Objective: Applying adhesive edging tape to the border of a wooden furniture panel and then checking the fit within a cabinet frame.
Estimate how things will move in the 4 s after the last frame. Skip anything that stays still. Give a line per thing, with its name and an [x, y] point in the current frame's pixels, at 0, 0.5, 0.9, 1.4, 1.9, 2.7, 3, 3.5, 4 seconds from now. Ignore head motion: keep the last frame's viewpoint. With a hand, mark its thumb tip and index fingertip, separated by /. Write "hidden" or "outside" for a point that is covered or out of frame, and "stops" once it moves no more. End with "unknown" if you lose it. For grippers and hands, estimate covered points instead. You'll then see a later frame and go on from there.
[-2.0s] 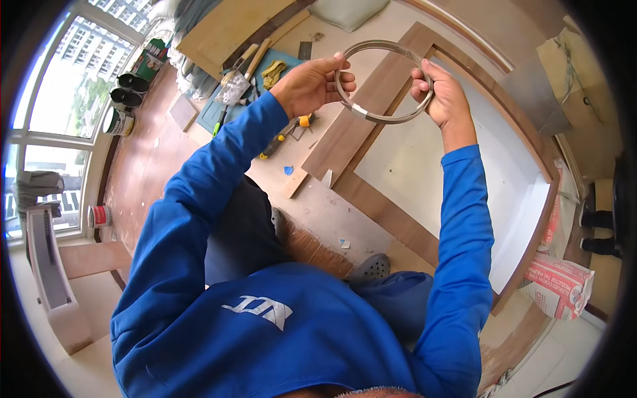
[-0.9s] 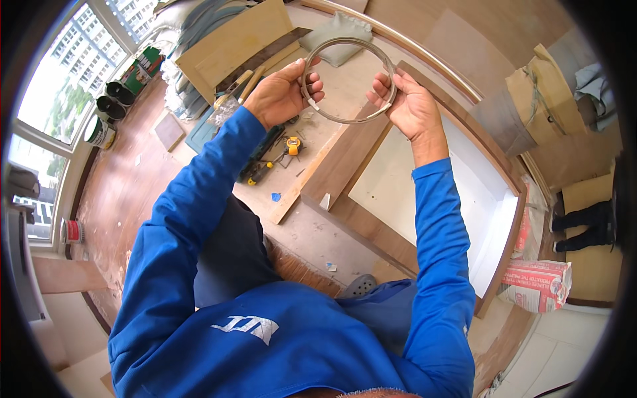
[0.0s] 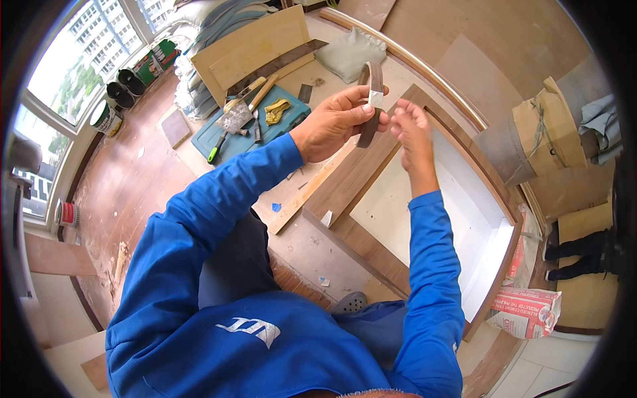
brown edge banding roll: [370, 103] [334, 74] [341, 71] [351, 71] [390, 109] [355, 87] [338, 69] [358, 83] [384, 145]
white masking tape piece: [375, 99] [378, 107] [377, 100] [385, 109] [384, 104] [378, 98] [376, 104] [378, 123] [387, 139]
left hand: [373, 102]/[385, 90] [375, 120]/[366, 104] [367, 109]/[357, 100] [369, 118]/[366, 111] [376, 103]/[380, 111] [371, 108]/[362, 101] [363, 112]/[355, 106] [356, 136]/[361, 130] [374, 151]/[368, 143]
right hand: [401, 106]/[397, 100] [385, 100]/[381, 87] [388, 101]/[381, 85] [395, 103]/[388, 87] [393, 103]/[390, 105] [387, 99]/[384, 104] [388, 102]/[385, 106] [388, 108]/[385, 117] [429, 92]/[420, 99]

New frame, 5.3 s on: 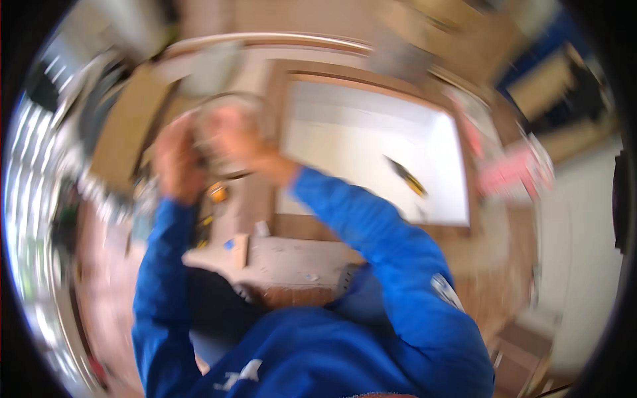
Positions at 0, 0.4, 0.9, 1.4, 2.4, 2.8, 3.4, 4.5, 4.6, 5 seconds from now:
brown edge banding roll: [231, 135] [227, 120] [224, 152] [208, 116] [181, 142] [166, 148] [170, 153] [114, 197] [110, 206] [84, 207]
white masking tape piece: hidden hidden hidden hidden [216, 138] [219, 127] [203, 143] [167, 162] [154, 166] [104, 176]
left hand: [180, 121]/[194, 110] [172, 119]/[183, 122] [197, 123]/[208, 120] [213, 111]/[214, 107] [208, 111]/[198, 113] [184, 102]/[195, 100] [194, 99]/[192, 101] [147, 168]/[150, 170] [135, 175]/[138, 176] [96, 179]/[97, 181]
right hand: [214, 124]/[210, 124] [197, 126]/[197, 140] [221, 141]/[222, 147] [236, 118]/[247, 122] [222, 129]/[232, 126] [229, 119]/[239, 119] [206, 142]/[215, 139] [188, 146]/[194, 135] [192, 150]/[201, 135] [208, 152]/[208, 145]

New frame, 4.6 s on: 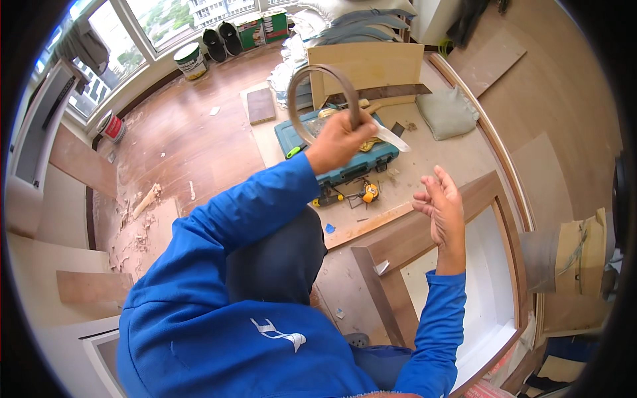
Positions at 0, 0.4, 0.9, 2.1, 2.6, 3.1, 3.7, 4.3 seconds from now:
brown edge banding roll: [323, 103] [272, 58] [276, 52] [458, 146] [465, 151] [458, 153] [402, 185] [443, 165]
white masking tape piece: [393, 139] [313, 65] hidden hidden hidden hidden hidden hidden
left hand: [374, 122]/[371, 124] [307, 59]/[304, 60] [304, 49]/[300, 51] [446, 84]/[460, 124] [436, 92]/[449, 127] [427, 114]/[434, 125] [429, 137]/[431, 137] [427, 154]/[433, 141]
right hand: [431, 175]/[434, 168] [441, 196]/[437, 185] [457, 240]/[454, 235] [464, 163]/[470, 150] [502, 183]/[493, 165] [504, 184]/[506, 163] [530, 213]/[523, 204] [531, 238]/[530, 239]

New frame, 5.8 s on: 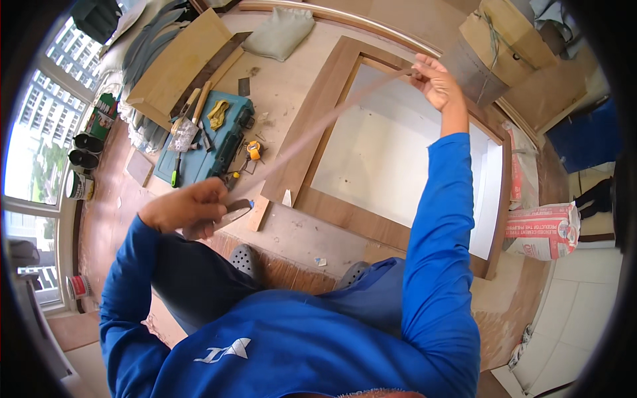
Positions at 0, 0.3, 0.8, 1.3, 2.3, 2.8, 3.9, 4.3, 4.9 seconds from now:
brown edge banding roll: [289, 154] [294, 215] [298, 220] [300, 228] [292, 213] [292, 214] [288, 216] [293, 211] [294, 203]
left hand: [224, 206]/[220, 203] [277, 247]/[273, 249] [284, 244]/[289, 255] [296, 236]/[300, 248] [289, 219]/[293, 230] [289, 216]/[293, 226] unknown
right hand: [418, 61]/[417, 53] [395, 74]/[398, 67] [372, 76]/[376, 72] [357, 71]/[363, 63] [343, 81]/[346, 85] [343, 85]/[347, 91] [342, 89]/[344, 90] [342, 91]/[345, 92] [345, 83]/[349, 84]

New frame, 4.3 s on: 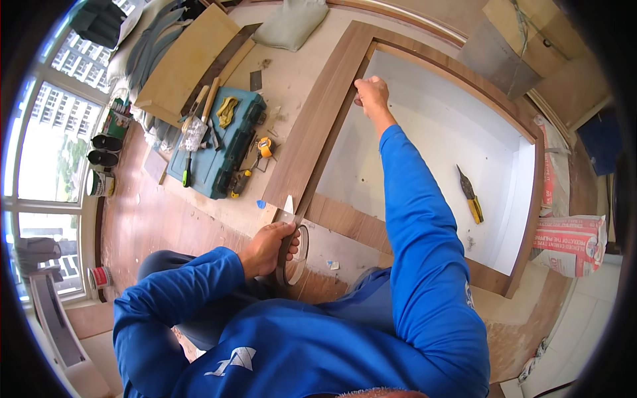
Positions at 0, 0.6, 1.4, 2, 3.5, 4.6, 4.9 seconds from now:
brown edge banding roll: [302, 214] [303, 205] [305, 219] [308, 216] [302, 215] [263, 152] [259, 152]
left hand: [293, 221]/[296, 232] [296, 211]/[298, 223] [299, 221]/[302, 228] [301, 219]/[302, 226] [300, 222]/[297, 221] [229, 207]/[226, 213] [237, 189]/[233, 191]
right hand: [359, 80]/[362, 82] [362, 71]/[367, 73] [372, 65]/[375, 66] [372, 65]/[376, 66] [368, 60]/[373, 61] [404, 4]/[397, 1] [388, 12]/[385, 10]

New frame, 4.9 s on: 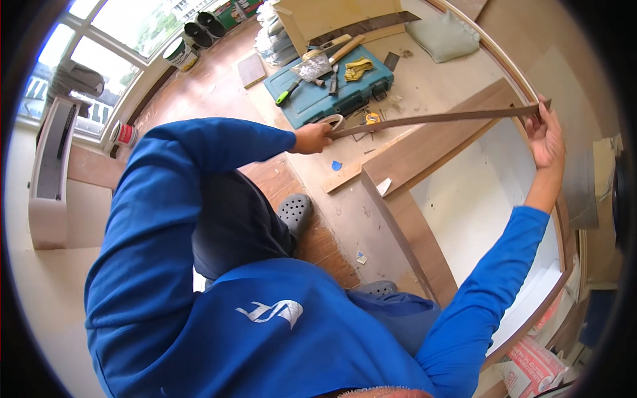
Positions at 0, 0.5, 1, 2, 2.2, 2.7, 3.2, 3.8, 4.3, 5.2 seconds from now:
brown edge banding roll: [383, 125] [352, 162] [374, 162] [381, 163] [374, 163] [373, 174] [383, 177] [357, 156] [350, 139] [336, 140]
yellow-handled tin snips: [498, 282] [498, 282] [498, 282] [498, 282] [495, 273] [507, 281] [569, 319] [458, 389] [489, 266] [445, 155]
left hand: [331, 141]/[325, 140] [328, 170]/[323, 162] [450, 92]/[449, 83] [433, 93]/[434, 103] [419, 85]/[420, 97] [428, 105]/[432, 113] [470, 141]/[466, 150] [454, 130]/[457, 146] [448, 105]/[451, 123] [438, 104]/[442, 122]
right hand: [544, 103]/[542, 98] [511, 82]/[505, 77] [462, 70]/[459, 78] [499, 287]/[505, 287] [485, 286]/[496, 283] [504, 275]/[497, 283] [539, 287]/[543, 265] outside/[451, 392] [440, 317]/[475, 285] [439, 225]/[459, 201]

